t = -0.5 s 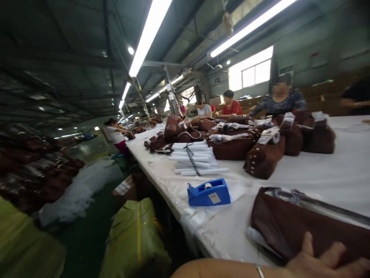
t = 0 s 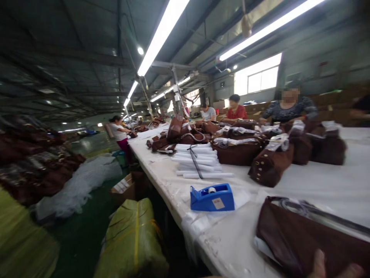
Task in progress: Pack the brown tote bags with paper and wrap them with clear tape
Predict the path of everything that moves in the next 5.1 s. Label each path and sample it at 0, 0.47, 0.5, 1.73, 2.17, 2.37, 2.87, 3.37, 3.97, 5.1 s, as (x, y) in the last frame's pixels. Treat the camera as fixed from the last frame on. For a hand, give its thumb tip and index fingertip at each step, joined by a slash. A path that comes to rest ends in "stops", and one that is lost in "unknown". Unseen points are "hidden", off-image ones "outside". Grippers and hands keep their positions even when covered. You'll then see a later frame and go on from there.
brown tote bag: hidden (364, 271) (360, 271) (336, 260) (334, 257) (331, 255) (323, 252) (325, 253) (327, 250) (321, 245)

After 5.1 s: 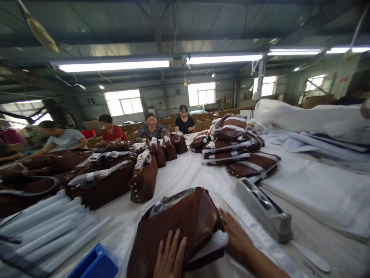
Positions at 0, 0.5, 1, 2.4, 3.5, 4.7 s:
brown tote bag: (175, 232) (177, 226) hidden (175, 237) (162, 218) (178, 219)
white paper roll: (208, 247) (208, 247) (208, 247) (208, 247) (173, 216) (200, 230)
translucent wrapping strip: (227, 216) (226, 211) (223, 212) (226, 218) (218, 233) (225, 265)

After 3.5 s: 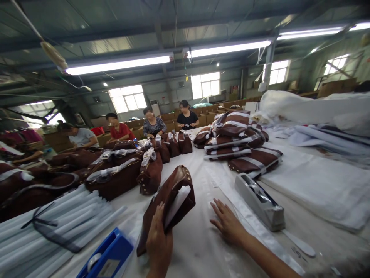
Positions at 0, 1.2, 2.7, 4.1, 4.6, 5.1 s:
brown tote bag: (166, 207) (181, 208) (174, 195) (194, 206) (195, 207) (196, 208)
white paper roll: (176, 205) (201, 218) (186, 193) hidden hidden hidden
translucent wrapping strip: (216, 220) (221, 245) (210, 220) (194, 176) (195, 178) (198, 177)
left hand: (164, 221)/(160, 205) (178, 230)/(188, 208) (172, 214)/(176, 190) (207, 219)/(210, 211) unknown
right hand: (210, 218)/(210, 202) (212, 222)/(207, 207) (231, 263)/(215, 245) (197, 182)/(193, 185) (198, 183)/(197, 188) (197, 174)/(194, 176)

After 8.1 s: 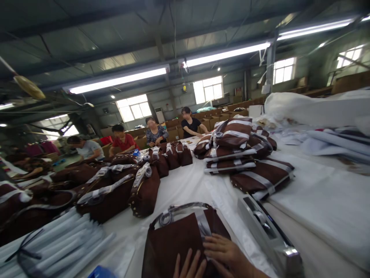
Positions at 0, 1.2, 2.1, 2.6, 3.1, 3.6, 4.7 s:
translucent wrapping strip: (203, 225) (204, 226) (207, 236) (207, 238) (207, 238) (207, 233) (208, 240)
left hand: (204, 277)/(206, 262) (203, 270)/(207, 246) (206, 271)/(214, 254) (206, 270)/(214, 254) (207, 271)/(214, 254) (206, 273)/(214, 257) outside/(218, 268)
right hand: (215, 264)/(204, 257) (215, 266)/(203, 254) outside outside outside outside outside

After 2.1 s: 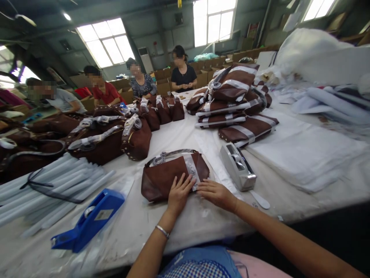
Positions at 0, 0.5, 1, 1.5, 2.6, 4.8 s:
right hand: (202, 199)/(197, 196) (207, 215)/(204, 213) (209, 202)/(201, 199) (206, 195)/(197, 195) (207, 208)/(199, 206) (246, 166)/(245, 167)

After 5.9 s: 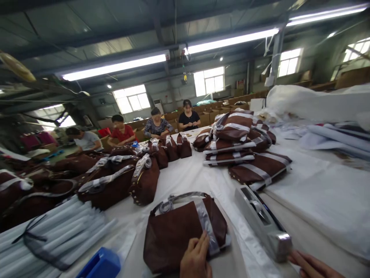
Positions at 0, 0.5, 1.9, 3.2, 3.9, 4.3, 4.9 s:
brown tote bag: (185, 233) (185, 234) (185, 233) (185, 231) (173, 221) (173, 222) (170, 216)
translucent wrapping strip: (206, 225) (207, 228) (209, 236) (204, 225) (189, 206) (190, 205) (185, 199)
left hand: (201, 265)/(210, 235) (200, 269)/(209, 237) (206, 267)/(209, 236) (162, 277)/(175, 251) (158, 264)/(162, 242) (158, 259)/(164, 237) (155, 251)/(159, 230)

